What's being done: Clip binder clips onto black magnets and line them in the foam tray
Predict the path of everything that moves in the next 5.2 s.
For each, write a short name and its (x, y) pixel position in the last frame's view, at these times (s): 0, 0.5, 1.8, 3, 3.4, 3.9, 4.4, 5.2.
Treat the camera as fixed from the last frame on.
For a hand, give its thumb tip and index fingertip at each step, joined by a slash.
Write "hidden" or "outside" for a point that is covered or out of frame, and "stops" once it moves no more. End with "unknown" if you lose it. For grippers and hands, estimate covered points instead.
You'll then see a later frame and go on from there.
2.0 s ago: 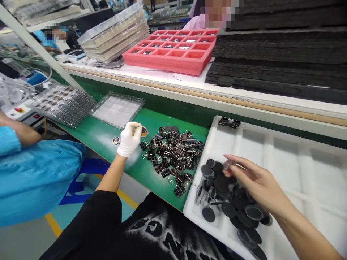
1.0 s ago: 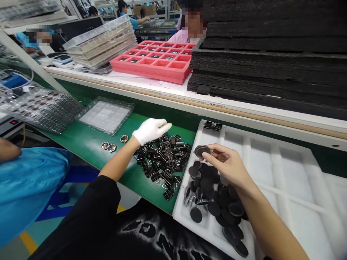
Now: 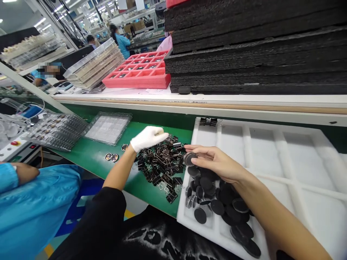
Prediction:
black round disc: (190, 158) (198, 160) (198, 159) (205, 146) (200, 153) (198, 157) (199, 143) (199, 146)
black binder clip: hidden (186, 154) (191, 163) (207, 136) (202, 146) (199, 149) (203, 135) (203, 140)
black binder clip: hidden hidden hidden hidden (190, 146) (185, 152) (185, 151) (191, 151)
round metal-rimmed part: (188, 159) (196, 160) hidden hidden hidden hidden hidden hidden
left hand: (168, 135)/(156, 139) (184, 160)/(171, 160) (179, 167)/(169, 169) (175, 134)/(166, 136) (182, 144)/(177, 151) (184, 159)/(172, 159) (179, 159)/(172, 165) (185, 155)/(182, 166)
right hand: (190, 159)/(187, 157) (196, 164)/(191, 159) (194, 163)/(195, 163) (202, 150)/(197, 142) (196, 162)/(191, 149) (197, 169)/(191, 154) (197, 145)/(197, 140) (193, 153)/(197, 144)

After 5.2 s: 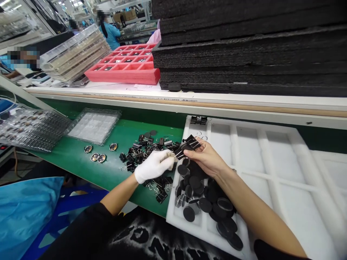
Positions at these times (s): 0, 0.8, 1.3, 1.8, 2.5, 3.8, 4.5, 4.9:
black round disc: (188, 147) (196, 136) (199, 122) (197, 124) stops
black binder clip: (192, 141) (201, 138) (203, 123) (202, 125) stops
black binder clip: (181, 152) (190, 135) (193, 122) (192, 123) stops
black round disc: hidden hidden hidden hidden (225, 171) (185, 154) (191, 146) (187, 154)
round metal-rimmed part: hidden hidden hidden (84, 151) hidden (183, 154) (190, 147) (186, 154)
left hand: (175, 156)/(171, 167) (191, 137)/(183, 137) (192, 127)/(189, 122) (189, 127)/(187, 122) (113, 138)/(117, 134) (186, 162)/(187, 144) (168, 139)/(159, 141) (173, 141)/(165, 151)
right hand: (182, 154)/(187, 144) (199, 139)/(199, 133) (205, 126)/(205, 122) (204, 126)/(204, 122) (216, 173)/(210, 164) (180, 158)/(183, 150) (190, 146)/(188, 142) (185, 154)/(183, 150)

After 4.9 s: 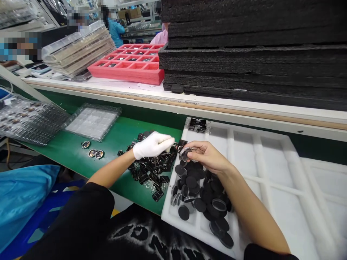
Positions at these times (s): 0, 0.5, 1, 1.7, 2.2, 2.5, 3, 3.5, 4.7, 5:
black round disc: (186, 154) (195, 153) (192, 139) (200, 136) (196, 138) (182, 152) (180, 162) (186, 159) (199, 133) (199, 132)
black binder clip: (181, 145) (179, 149) (183, 142) (197, 140) (197, 147) (196, 149) (195, 153) (194, 157) (204, 135) (205, 134)
black binder clip: hidden hidden hidden hidden (166, 131) (175, 146) (173, 153) (177, 163) (194, 132) (194, 130)
round metal-rimmed part: (184, 155) (194, 154) hidden hidden hidden hidden hidden hidden hidden hidden
left hand: (173, 141)/(165, 150) (175, 153)/(159, 153) (180, 149)/(166, 153) (174, 134)/(164, 142) (165, 131)/(159, 135) (167, 141)/(163, 150) (166, 161)/(153, 160) (166, 166)/(153, 162) (192, 130)/(188, 134) (192, 135)/(189, 129)
right hand: (185, 155)/(182, 150) (191, 151)/(189, 147) (192, 137)/(192, 136) (201, 131)/(199, 133) (194, 137)/(194, 137) (181, 153)/(177, 151) (178, 166)/(174, 160) (184, 163)/(180, 160) (207, 138)/(207, 135) (209, 137)/(206, 139)

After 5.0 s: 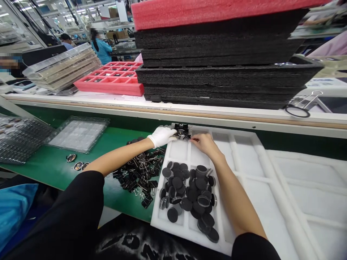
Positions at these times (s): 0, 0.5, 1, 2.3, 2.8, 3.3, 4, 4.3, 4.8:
black round disc: hidden hidden hidden hidden (201, 168) (153, 164) (169, 150) (170, 148) (169, 154)
round metal-rimmed part: hidden hidden (69, 158) (60, 162) (95, 167) (145, 161) (166, 151) (167, 148) (166, 154)
left hand: (176, 139)/(174, 134) (176, 139)/(172, 136) (173, 139)/(167, 132) (68, 165)/(66, 159) (105, 170)/(99, 163) (155, 167)/(148, 153) (137, 150)/(132, 147) (136, 140)/(129, 145) (155, 151)/(149, 161)

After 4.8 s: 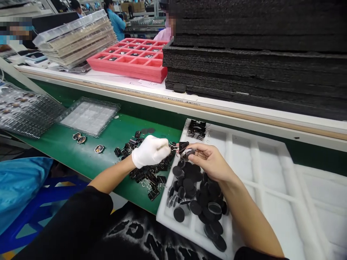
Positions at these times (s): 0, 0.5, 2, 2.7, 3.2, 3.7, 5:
black round disc: (189, 154) (195, 144) (191, 147) (180, 159) (183, 161) (179, 163) (197, 140)
black binder clip: (182, 147) (179, 150) (192, 157) (193, 159) (194, 160) (189, 165) (201, 141)
black binder clip: hidden hidden (152, 131) (173, 154) (173, 161) (171, 164) (191, 137)
round metal-rimmed part: (187, 155) (193, 145) (190, 147) hidden hidden hidden hidden
left hand: (171, 148)/(162, 156) (173, 156)/(159, 158) (147, 127)/(142, 134) (172, 161)/(159, 161) (165, 168)/(157, 168) (165, 171)/(155, 170) (188, 138)/(184, 135)
right hand: (186, 155)/(183, 151) (194, 143)/(191, 143) (191, 143)/(184, 147) (179, 161)/(173, 161) (180, 162)/(180, 163) (178, 166)/(175, 165) (204, 143)/(206, 140)

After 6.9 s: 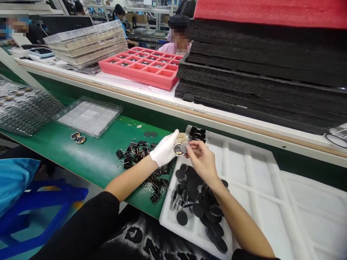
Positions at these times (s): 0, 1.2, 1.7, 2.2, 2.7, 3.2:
black round disc: (184, 147) (193, 151) (196, 156) (209, 152) (199, 157) (210, 145)
black binder clip: hidden (185, 144) (190, 146) (187, 150) (189, 159) (206, 138)
round metal-rimmed part: (178, 149) (190, 153) (191, 157) (202, 153) hidden hidden
left hand: (181, 127)/(186, 134) (183, 142)/(174, 148) (186, 151)/(171, 153) (182, 157)/(170, 157) (183, 164)/(169, 160) (180, 137)/(169, 142)
right hand: (186, 146)/(188, 145) (193, 151)/(190, 150) (197, 157)/(192, 154) (206, 154)/(199, 150) (200, 160)/(192, 154) (209, 147)/(203, 138)

